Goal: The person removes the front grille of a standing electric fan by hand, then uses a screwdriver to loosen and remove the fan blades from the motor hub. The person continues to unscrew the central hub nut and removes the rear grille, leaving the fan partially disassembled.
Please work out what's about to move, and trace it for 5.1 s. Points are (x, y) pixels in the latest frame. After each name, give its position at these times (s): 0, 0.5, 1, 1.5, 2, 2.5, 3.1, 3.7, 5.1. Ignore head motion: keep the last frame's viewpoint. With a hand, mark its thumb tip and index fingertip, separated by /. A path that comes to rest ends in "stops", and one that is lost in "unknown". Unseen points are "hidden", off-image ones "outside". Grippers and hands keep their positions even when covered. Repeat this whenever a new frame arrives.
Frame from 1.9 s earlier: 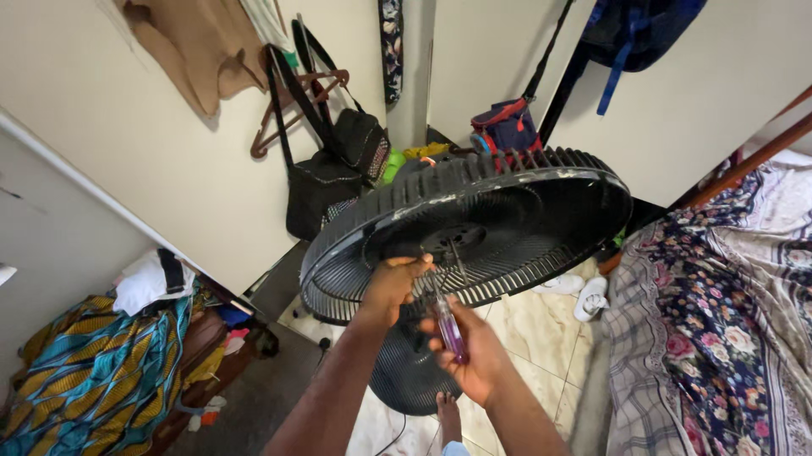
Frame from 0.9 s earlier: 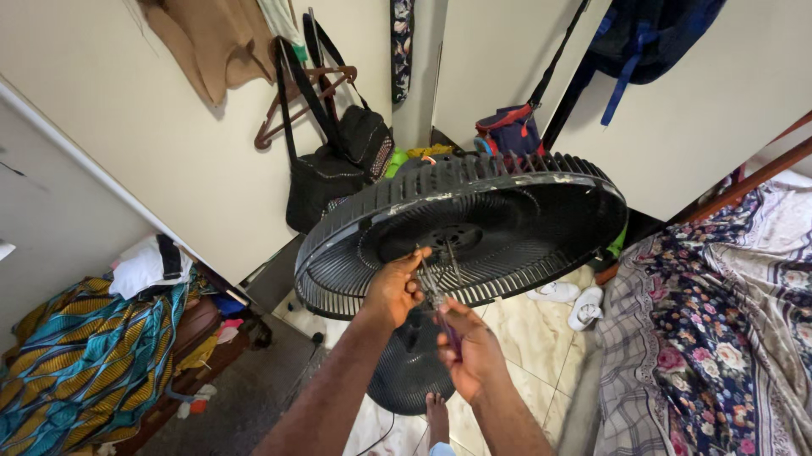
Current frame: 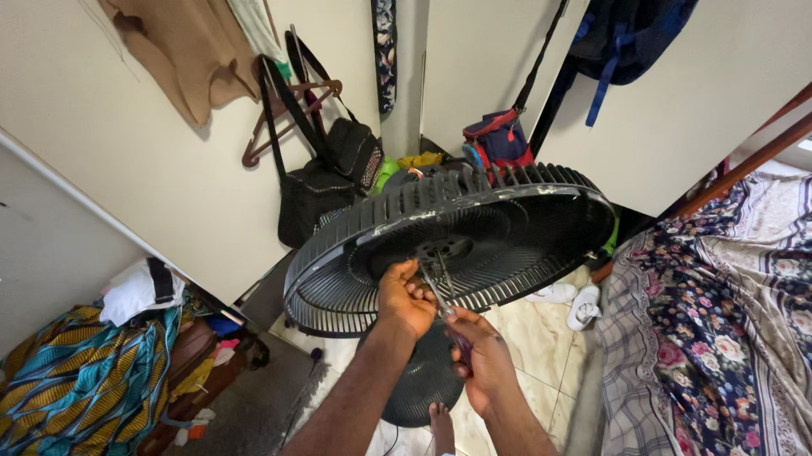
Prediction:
purple-handled screwdriver: (447, 313) (460, 310) (460, 312) (453, 323) (483, 354) (501, 331) (646, 266) (622, 243) (624, 243)
black rear fan grille: (447, 248) (447, 248) (447, 248) (447, 248) (447, 248) (447, 248) (479, 254) (471, 267) (467, 267)
left hand: (409, 261)/(411, 267) (410, 270)/(415, 280) (412, 266)/(423, 272) (416, 270)/(422, 263) (400, 288)/(411, 272) (362, 320)/(367, 303) (340, 317)/(299, 320) (314, 333)/(305, 337) (327, 353)/(305, 369)
right hand: (454, 321)/(453, 315) (470, 310)/(460, 311) (467, 304)/(457, 306) (463, 311)/(446, 312) (488, 354)/(474, 344) (502, 341)/(492, 350) (629, 257)/(654, 256) (606, 238)/(610, 235) (600, 244)/(617, 232)

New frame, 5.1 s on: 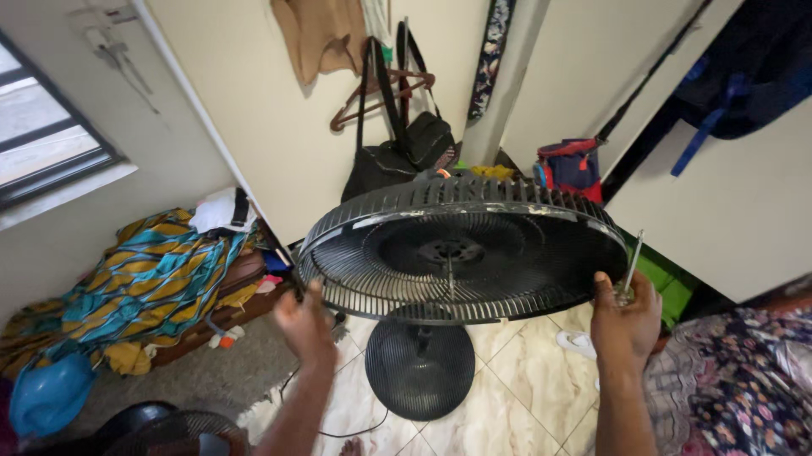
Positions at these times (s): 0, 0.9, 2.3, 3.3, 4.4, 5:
purple-handled screwdriver: (625, 285) (509, 290) (513, 278) (510, 283) (500, 284) (506, 278)
black rear fan grille: (453, 252) (503, 237) (503, 234) (500, 235) (499, 238) (498, 242)
left hand: (315, 285)/(298, 295) (494, 208)/(499, 233) (491, 205)/(501, 231) (488, 204)/(497, 229) (486, 210)/(499, 233) (493, 235)/(501, 244)
right hand: (599, 277)/(624, 273) (509, 290)/(517, 280) (513, 283)/(519, 267) (503, 287)/(516, 269) (506, 284)/(496, 269) (509, 281)/(511, 271)

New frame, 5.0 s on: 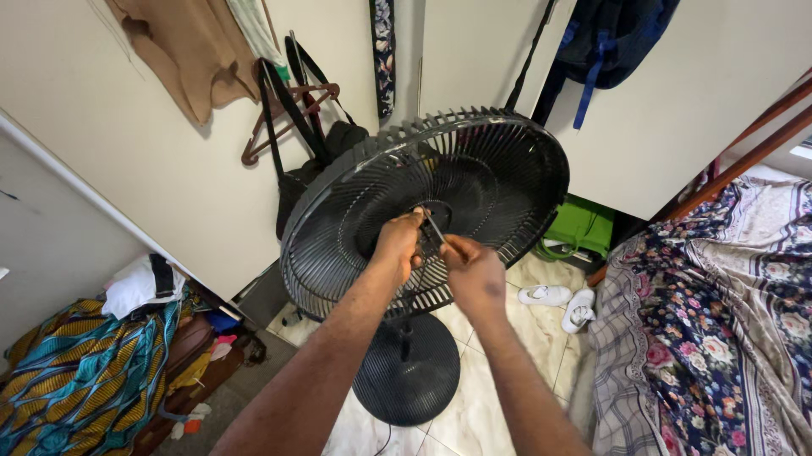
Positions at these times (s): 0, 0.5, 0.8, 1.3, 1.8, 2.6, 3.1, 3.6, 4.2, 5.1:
purple-handled screwdriver: (443, 243) (444, 260) (438, 246) (439, 261) (441, 260) (447, 255) (439, 254) (430, 259) (432, 263) (442, 257)
left hand: (418, 211)/(429, 217) (422, 207)/(427, 216) (416, 206)/(428, 214) (431, 213)/(433, 229) (429, 207)/(437, 228) (425, 206)/(432, 227) (427, 218)/(429, 237) (422, 214)/(428, 232) (418, 215)/(430, 218) (423, 213)/(432, 227)
right hand: (446, 244)/(444, 235) (456, 248)/(442, 256) (437, 261)/(450, 243) (447, 256)/(429, 264) (449, 259)/(427, 261) (459, 250)/(426, 258) (436, 264)/(437, 257) (434, 266)/(418, 271) (426, 272)/(423, 282) (435, 270)/(439, 256)

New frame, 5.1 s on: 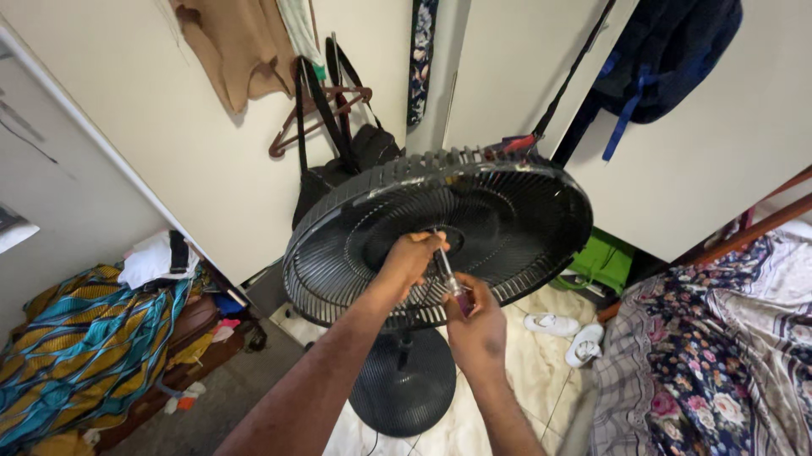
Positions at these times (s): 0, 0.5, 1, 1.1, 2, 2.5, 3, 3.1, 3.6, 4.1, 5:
left hand: (438, 237)/(445, 250) (438, 233)/(450, 243) (437, 232)/(450, 230) (430, 230)/(450, 231) (433, 223)/(451, 229) (431, 228)/(449, 228) (428, 231)/(436, 231) stops
right hand: (445, 295)/(450, 281) (457, 289)/(442, 290) (460, 290)/(457, 281) (466, 288)/(459, 288) (456, 281)/(464, 269) (462, 277)/(452, 280) (449, 283)/(451, 274) (451, 284)/(457, 272) (459, 277)/(452, 277) (453, 289)/(466, 266) (455, 289)/(466, 274)

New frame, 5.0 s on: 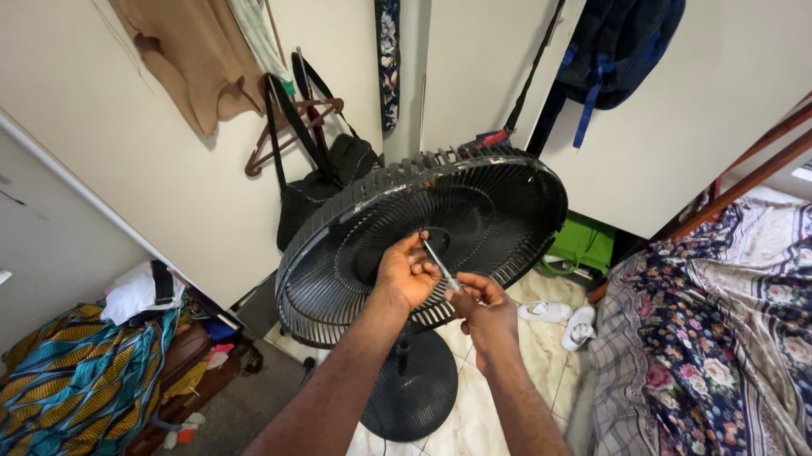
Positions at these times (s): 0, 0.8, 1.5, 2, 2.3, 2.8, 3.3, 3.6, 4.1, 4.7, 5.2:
purple-handled screwdriver: (453, 282) (454, 278) (456, 284) (457, 293) (454, 288) (456, 289) (448, 293) (448, 294) (447, 298) (496, 314) (539, 284)
black rear fan grille: (422, 246) (424, 246) (425, 250) (428, 246) (426, 246) (426, 249) (418, 263) (417, 262) (424, 257) (421, 259) (414, 262)
left hand: (413, 233)/(420, 237) (414, 236)/(420, 237) (416, 237)/(422, 238) (418, 239)/(425, 239) (415, 237)/(425, 239) (416, 240)/(423, 243) (410, 251)/(414, 255) (410, 252)/(410, 257) (408, 251)/(416, 259) (398, 256)/(407, 265) (383, 255)/(392, 266)
right hand: (448, 296)/(458, 279) (452, 284)/(460, 275) (461, 291)/(466, 278) (468, 286)/(461, 291) (461, 289)/(457, 284) (449, 303)/(465, 283) (448, 299)/(455, 291) (451, 299)/(453, 296) (453, 300)/(449, 295) (491, 324)/(500, 307) (536, 278)/(562, 274)

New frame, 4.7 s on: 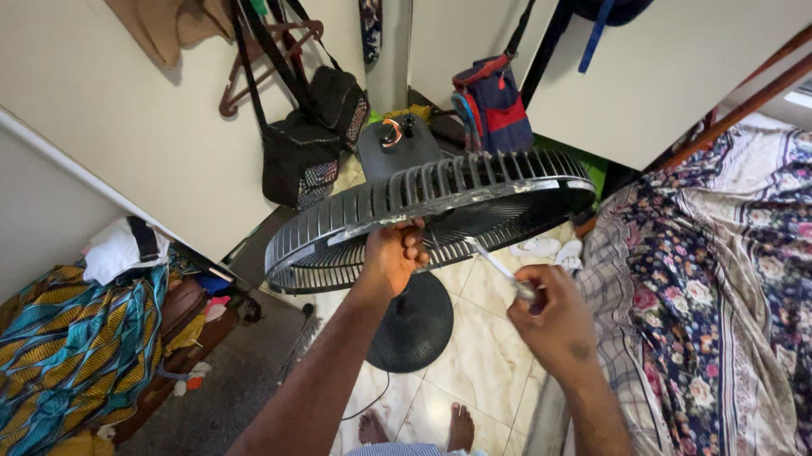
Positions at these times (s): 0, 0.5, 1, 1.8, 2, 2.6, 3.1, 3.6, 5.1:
purple-handled screwdriver: (518, 286) (572, 258) (588, 219) (629, 221) (613, 253) (452, 398) outside outside outside
black rear fan grille: (429, 220) (422, 223) (422, 246) (467, 335) (456, 387) outside outside outside outside
left hand: (403, 216)/(414, 227) (386, 215)/(397, 229) (387, 244)/(402, 240) (414, 343)/(422, 317) (399, 391)/(403, 360) outside outside outside outside
right hand: (512, 298)/(522, 278) (569, 251)/(601, 248) (584, 221)/(583, 189) (608, 219)/(606, 202) (584, 251)/(586, 237) (437, 439)/(444, 401) outside outside outside

